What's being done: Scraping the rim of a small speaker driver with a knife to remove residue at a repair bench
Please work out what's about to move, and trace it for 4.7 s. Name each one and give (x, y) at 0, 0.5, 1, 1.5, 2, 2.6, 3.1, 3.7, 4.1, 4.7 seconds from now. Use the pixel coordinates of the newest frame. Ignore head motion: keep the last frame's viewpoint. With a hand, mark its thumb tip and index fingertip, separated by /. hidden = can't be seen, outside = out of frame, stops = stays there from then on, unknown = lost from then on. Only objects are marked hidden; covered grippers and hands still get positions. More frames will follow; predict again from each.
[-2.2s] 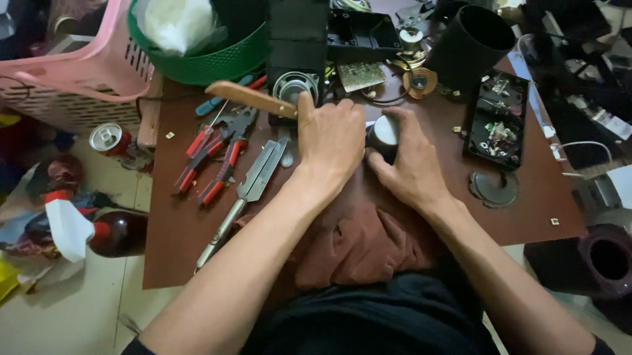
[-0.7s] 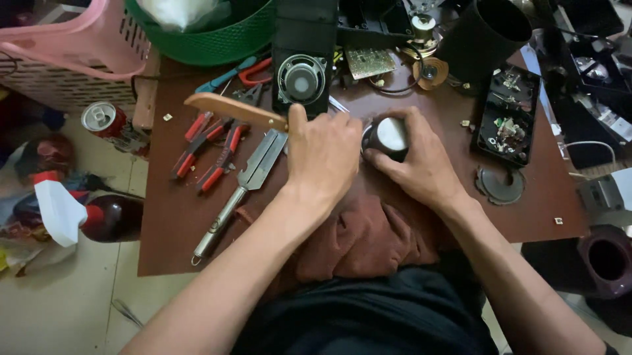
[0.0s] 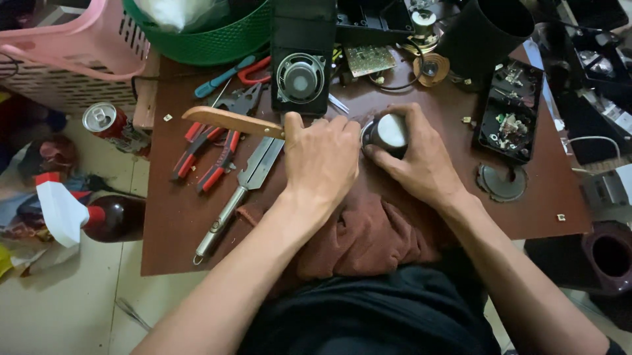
wooden-handled knife: (271, 129) (274, 134) (266, 155) (367, 142) (355, 221) (280, 62) (283, 151) (323, 191) (321, 187) (306, 185)
small round speaker driver: (387, 135) (390, 132) (380, 132) (387, 136) (382, 135) (388, 134) (410, 131) stops
left hand: (345, 141)/(350, 140) (354, 147)/(356, 146) (359, 158)/(353, 155) (341, 157)/(355, 149) (346, 169)/(360, 139) (330, 117)/(332, 131) (357, 130)/(347, 120) (376, 130)/(384, 122) (372, 133)/(375, 130) (366, 131)/(367, 126)
right hand: (371, 153)/(386, 114) (373, 148)/(390, 110) (371, 147)/(376, 146) (405, 122)/(410, 136) (361, 152)/(390, 100) (370, 153)/(396, 107) (379, 141)/(430, 112) (383, 135)/(405, 96) stops

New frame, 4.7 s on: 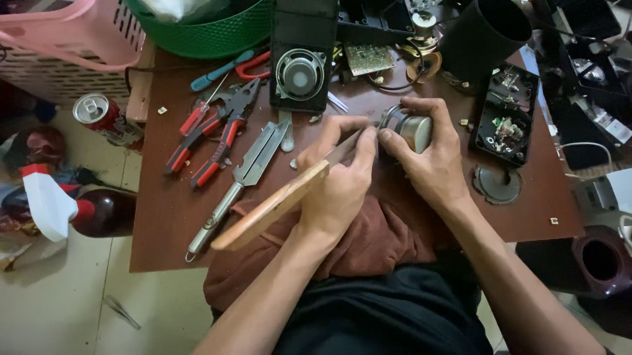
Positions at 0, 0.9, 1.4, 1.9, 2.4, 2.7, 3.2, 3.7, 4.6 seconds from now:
wooden-handled knife: (304, 181) (301, 173) (308, 154) (311, 159) (306, 152) (302, 154) (306, 162) (302, 157) (305, 165)
left hand: (366, 129)/(367, 123) (356, 132)/(355, 130) (365, 113)/(364, 112) (366, 117)/(365, 115) (366, 116)/(362, 111) (369, 116)/(366, 115) (372, 117)/(371, 117) (367, 117)/(365, 115) (367, 126)/(365, 124)
right hand: (381, 132)/(406, 97) (374, 137)/(395, 110) (387, 129)/(408, 106) (388, 127)/(408, 106) (382, 131)/(403, 108) (382, 131)/(404, 109) (387, 130)/(407, 106) (385, 131)/(405, 109) (383, 133)/(401, 109)

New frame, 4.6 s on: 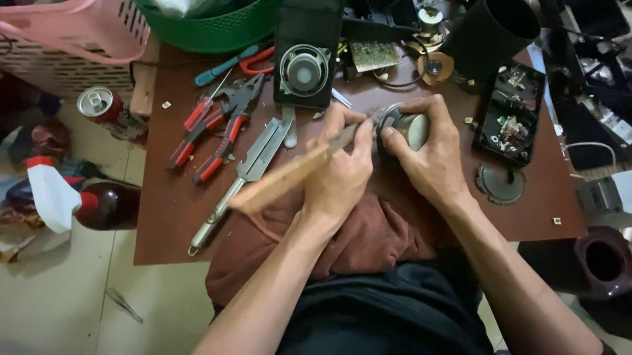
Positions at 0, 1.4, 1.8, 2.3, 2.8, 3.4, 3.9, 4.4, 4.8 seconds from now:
wooden-handled knife: (307, 164) (299, 162) (281, 135) (295, 142) (309, 160) (308, 188) (303, 99) (302, 72) (300, 73)
left hand: (370, 125)/(368, 123) (363, 129)/(359, 124) (377, 126)/(377, 119) (364, 130)/(370, 123) (363, 145)/(368, 141) (364, 145)/(367, 138) (365, 123)/(363, 128) (357, 119)/(349, 131) (360, 112)/(352, 128)
right hand: (386, 132)/(404, 108) (381, 138)/(399, 115) (383, 138)/(405, 106) (379, 141)/(402, 108) stops

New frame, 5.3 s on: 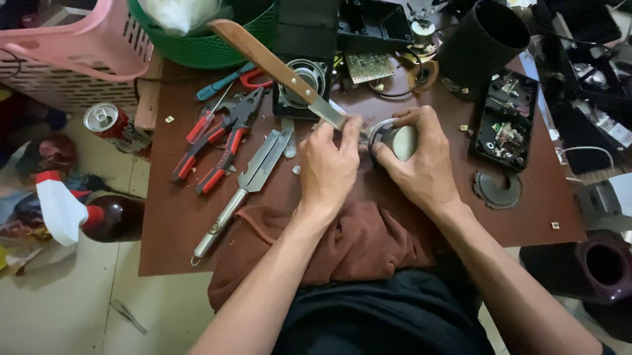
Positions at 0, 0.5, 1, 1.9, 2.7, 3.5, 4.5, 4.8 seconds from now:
wooden-handled knife: (294, 84) (303, 86) (299, 87) (306, 86) (309, 80) (303, 88) stops
left hand: (359, 119)/(357, 128) (364, 130)/(358, 138) (368, 129)/(358, 128) (366, 135)/(358, 135) (370, 143)/(365, 141) (363, 129)/(351, 137) (372, 127)/(358, 131) (364, 127)/(352, 132)

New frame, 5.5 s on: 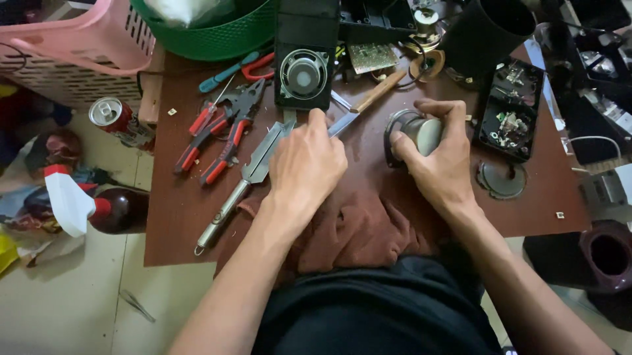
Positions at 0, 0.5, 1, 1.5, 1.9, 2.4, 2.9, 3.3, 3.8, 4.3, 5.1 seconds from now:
wooden-handled knife: (357, 109) (362, 109) (362, 109) (362, 109) (362, 109) (362, 109) (362, 109) (355, 114) (370, 119) (283, 118) (287, 126)
small round speaker driver: (413, 135) (414, 136) (403, 143) (400, 147) (403, 143) (407, 138) (412, 140) (416, 137) (413, 138) (400, 138) (393, 140)
brown cloth: (344, 236) (339, 239) (349, 223) (349, 222) (350, 221) (348, 223) (341, 222) stops
left hand: (332, 145)/(325, 135) (400, 205)/(371, 192) (373, 136)/(371, 130) (370, 142)/(364, 135) (382, 129)/(372, 123) (368, 156)/(360, 151) (338, 151)/(323, 135) (335, 153)/(322, 137) (350, 154)/(349, 146) (354, 132)/(349, 124) (347, 136)/(347, 123)
right hand: (395, 136)/(425, 107) (400, 133)/(425, 110) (383, 147)/(407, 119) (380, 155)/(403, 127) (382, 148)/(406, 122) (387, 142)/(416, 113) (388, 145)/(421, 116) (398, 138)/(428, 116) (394, 140)/(424, 107) (379, 146)/(404, 115) (372, 142)/(394, 120)

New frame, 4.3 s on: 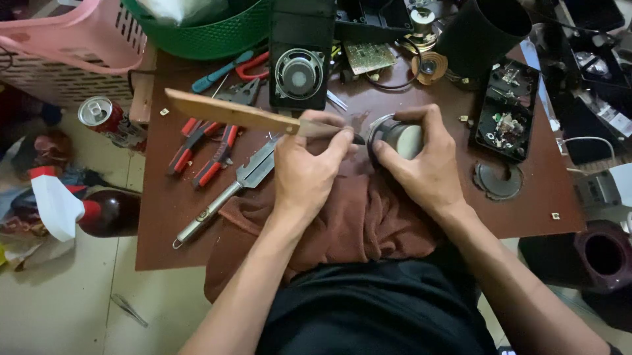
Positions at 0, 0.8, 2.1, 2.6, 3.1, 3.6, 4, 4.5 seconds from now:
wooden-handled knife: (276, 122) (281, 129) (286, 102) (291, 100) (312, 93) (314, 93) (324, 100) (316, 97)
left hand: (351, 134)/(345, 125) (344, 137)/(343, 124) (355, 138)/(352, 130) (355, 136)/(354, 126) (361, 136)/(364, 131) (362, 141)/(362, 133) stops
right hand: (376, 148)/(401, 116) (369, 143)/(391, 121) (384, 132)/(402, 114) (370, 164)/(393, 116) (369, 160)/(393, 114) stops

